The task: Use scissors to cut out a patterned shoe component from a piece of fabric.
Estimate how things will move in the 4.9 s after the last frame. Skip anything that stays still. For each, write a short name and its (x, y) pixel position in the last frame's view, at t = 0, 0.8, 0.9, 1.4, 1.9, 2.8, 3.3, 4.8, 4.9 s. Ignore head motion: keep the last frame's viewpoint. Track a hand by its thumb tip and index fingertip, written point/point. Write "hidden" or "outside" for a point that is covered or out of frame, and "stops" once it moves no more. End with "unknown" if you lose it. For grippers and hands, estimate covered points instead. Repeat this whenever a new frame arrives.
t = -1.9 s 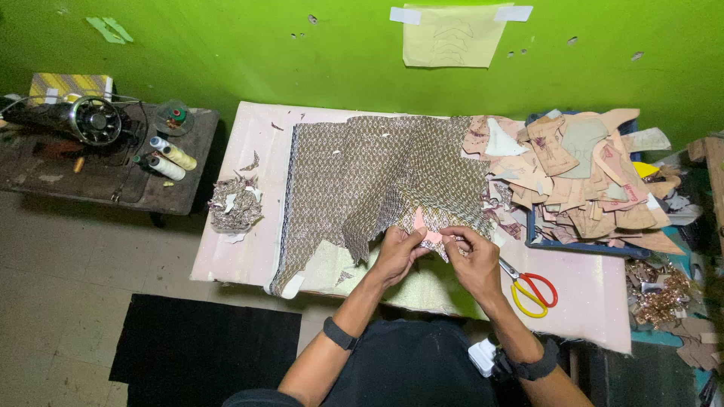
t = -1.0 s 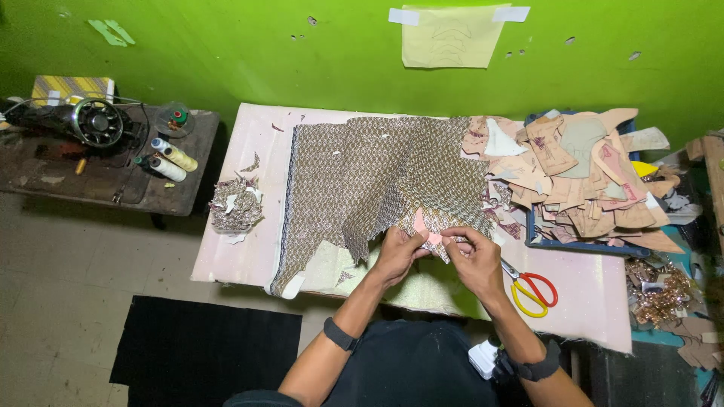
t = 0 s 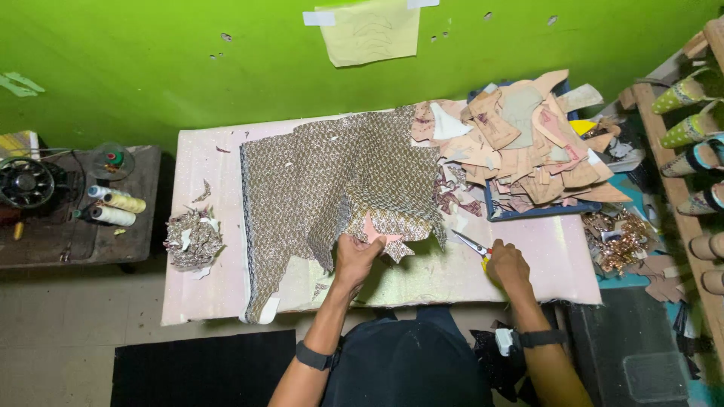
scissors with red and yellow handles: (484, 253) (478, 260) (477, 263) (481, 286) (430, 346) (371, 309) (357, 302) (357, 303) (352, 306)
brown patterned fabric sheet: (337, 194) (327, 197) (322, 202) (326, 210) (335, 219) (313, 209) (301, 204) (289, 204) (289, 205)
pink shoe pattern template: (376, 233) (369, 240) (367, 247) (369, 247) (378, 258) (373, 256) (365, 258) (363, 265) (363, 265)
left hand: (384, 239)/(380, 249) (373, 245)/(370, 250) (370, 248)/(369, 243) (374, 254)/(359, 252) (386, 267)/(375, 252) (380, 266)/(371, 255) (372, 268)/(359, 262) (371, 275)/(371, 266) (372, 275)/(374, 269)
right hand: (491, 258)/(497, 250) (482, 275)/(501, 270) (480, 282)/(497, 279) (473, 304)/(477, 303) (435, 354)/(418, 359) (377, 317)/(357, 315) (362, 311)/(355, 295) (355, 309)/(350, 297) (353, 311)/(347, 295)

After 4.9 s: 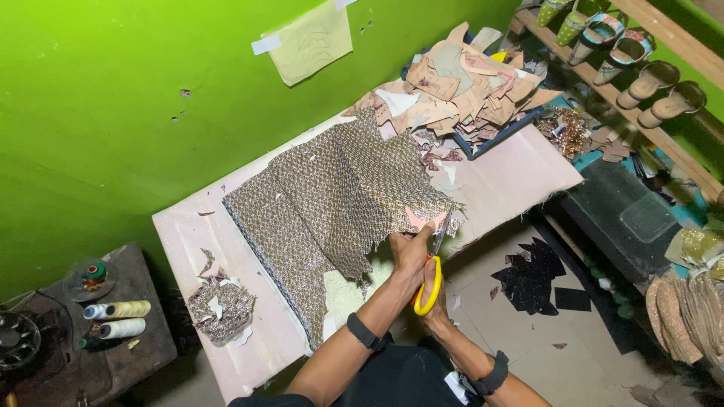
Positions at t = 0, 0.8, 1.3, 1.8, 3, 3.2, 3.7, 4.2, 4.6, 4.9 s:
scissors with red and yellow handles: (436, 253) (435, 250) (440, 252) (463, 232) (485, 201) (483, 195) (478, 185) stops
brown patterned fabric sheet: (328, 206) (327, 204) (328, 202) (346, 197) (361, 188) (360, 187) (359, 178) (358, 174) stops
pink shoe pattern template: (420, 222) (418, 221) (402, 217) (409, 209) (416, 211) (416, 207) (411, 199) (413, 197) (414, 191) (415, 191)
left hand: (432, 224)/(430, 220) (429, 224)/(423, 217) (414, 220)/(410, 210) (417, 211)/(407, 202) (430, 214)/(414, 213) (429, 211)/(414, 214) (425, 201)/(408, 202) (425, 202)/(406, 202) (427, 193)/(410, 194) (429, 194)/(406, 190)
right hand: (435, 263)/(415, 261) (434, 256)/(417, 274) (445, 260)/(435, 278) (479, 237)/(469, 256) (507, 191)/(504, 210) (506, 186)/(502, 204) (501, 178)/(501, 190) (497, 183)/(496, 181) (492, 188)/(489, 185) (491, 189)/(489, 183)

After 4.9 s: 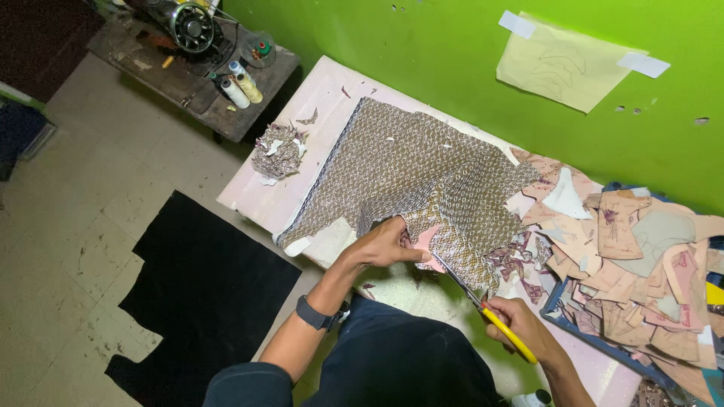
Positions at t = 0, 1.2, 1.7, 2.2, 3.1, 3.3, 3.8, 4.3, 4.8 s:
scissors with red and yellow handles: (481, 306) (477, 304) (474, 301) (473, 293) (470, 287) (472, 285) (468, 283) (470, 284) (477, 285)
pink shoe pattern template: (425, 245) (431, 248) (434, 250) (444, 249) (457, 246) (459, 246) (460, 246) (460, 249) (456, 255)
left hand: (426, 260)/(424, 236) (430, 264)/(436, 232) (435, 265)/(441, 234) (449, 264)/(451, 232) (462, 261)/(464, 228) (465, 262)/(467, 231) (465, 262)/(468, 228) (464, 263)/(467, 228) (458, 269)/(461, 231)
right hand: (480, 328)/(489, 324) (471, 325)/(482, 319) (472, 324)/(475, 309) (479, 314)/(471, 312) (478, 306)/(463, 304) (478, 301)/(460, 300) (475, 300)/(457, 299) (473, 296)/(460, 301) (493, 296)/(464, 304)

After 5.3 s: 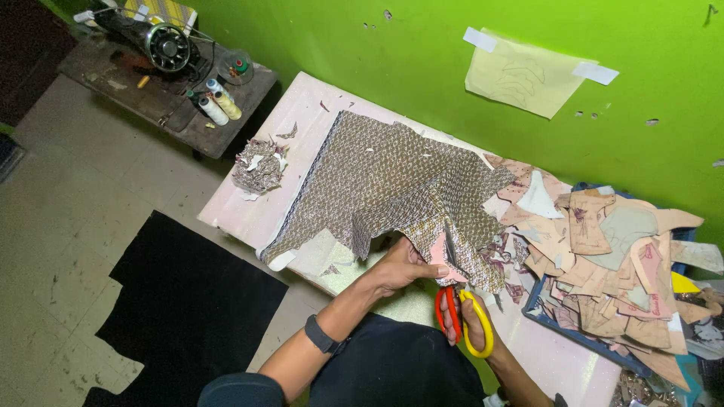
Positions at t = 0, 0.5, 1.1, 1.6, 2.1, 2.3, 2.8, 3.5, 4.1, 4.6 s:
scissors with red and yellow handles: (457, 289) (464, 290) (459, 288) (504, 307) (459, 260) (448, 261) (466, 238) (454, 237) (451, 233) (471, 264)
pink shoe pattern template: (441, 258) (438, 260) (438, 259) (419, 253) (417, 272) (410, 271) (420, 278) (422, 274) (416, 274) (397, 257)
left hand: (445, 273)/(446, 237) (438, 276)/(439, 244) (439, 274)/(442, 236) (421, 267)/(422, 229) (418, 283)/(427, 244) (410, 284)/(417, 250) (419, 291)/(411, 260) (419, 269)/(415, 246) (414, 267)/(412, 251) (396, 250)/(402, 228)
right hand: (473, 299)/(444, 306) (480, 299)/(450, 308) (474, 296)/(449, 309) (495, 341)/(500, 329) (436, 275)/(451, 262) (428, 279)/(445, 263) (427, 268)/(435, 261) (422, 258)/(439, 247) (420, 259)/(436, 250) (467, 278)/(473, 289)

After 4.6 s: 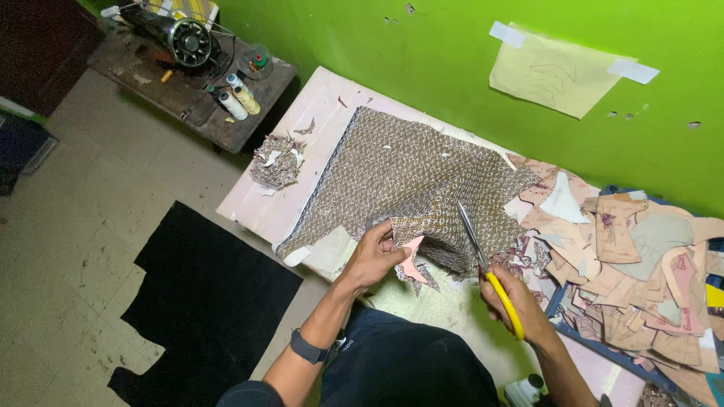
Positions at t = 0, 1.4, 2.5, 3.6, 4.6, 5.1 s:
scissors with red and yellow handles: (485, 268) (475, 280) (480, 287) (479, 292) (504, 241) (543, 233)
pink shoe pattern template: (409, 259) (413, 273) (412, 283) (405, 289) (451, 226) (471, 236)
left hand: (408, 252)/(415, 229) (411, 266)/(413, 223) (415, 279)/(434, 239) (411, 286)/(446, 241) (443, 220)/(435, 203) (460, 230)/(456, 214)
right hand: (481, 283)/(487, 294) (482, 296)/(479, 299) (503, 323)/(490, 294) (489, 335)/(494, 301) (473, 257)/(484, 252) (490, 244)/(506, 240)

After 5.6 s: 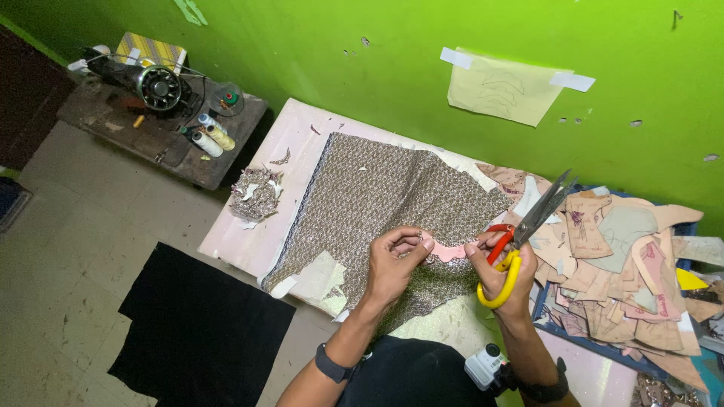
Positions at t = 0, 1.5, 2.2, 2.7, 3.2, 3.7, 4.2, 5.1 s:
scissors with red and yellow handles: (516, 241) (518, 242) (487, 245) (491, 244) (491, 243) (475, 251) (479, 245) (474, 243)
pink shoe pattern template: (447, 251) (450, 260) (448, 268) (449, 255) (450, 264) (450, 271) (445, 249) (435, 246)
left hand: (430, 244)/(431, 235) (439, 266)/(438, 250) (442, 275)/(440, 264) (443, 267)/(434, 229) (434, 257)/(423, 215) (441, 258)/(439, 231) (426, 242)/(430, 233) (442, 257)/(433, 239)
right hand: (469, 249)/(490, 242) (471, 249)/(493, 242) (454, 257)/(470, 248) (454, 258)/(471, 247) (460, 259)/(476, 246) (453, 266)/(469, 250) (454, 262)/(468, 249) (451, 259)/(465, 246)

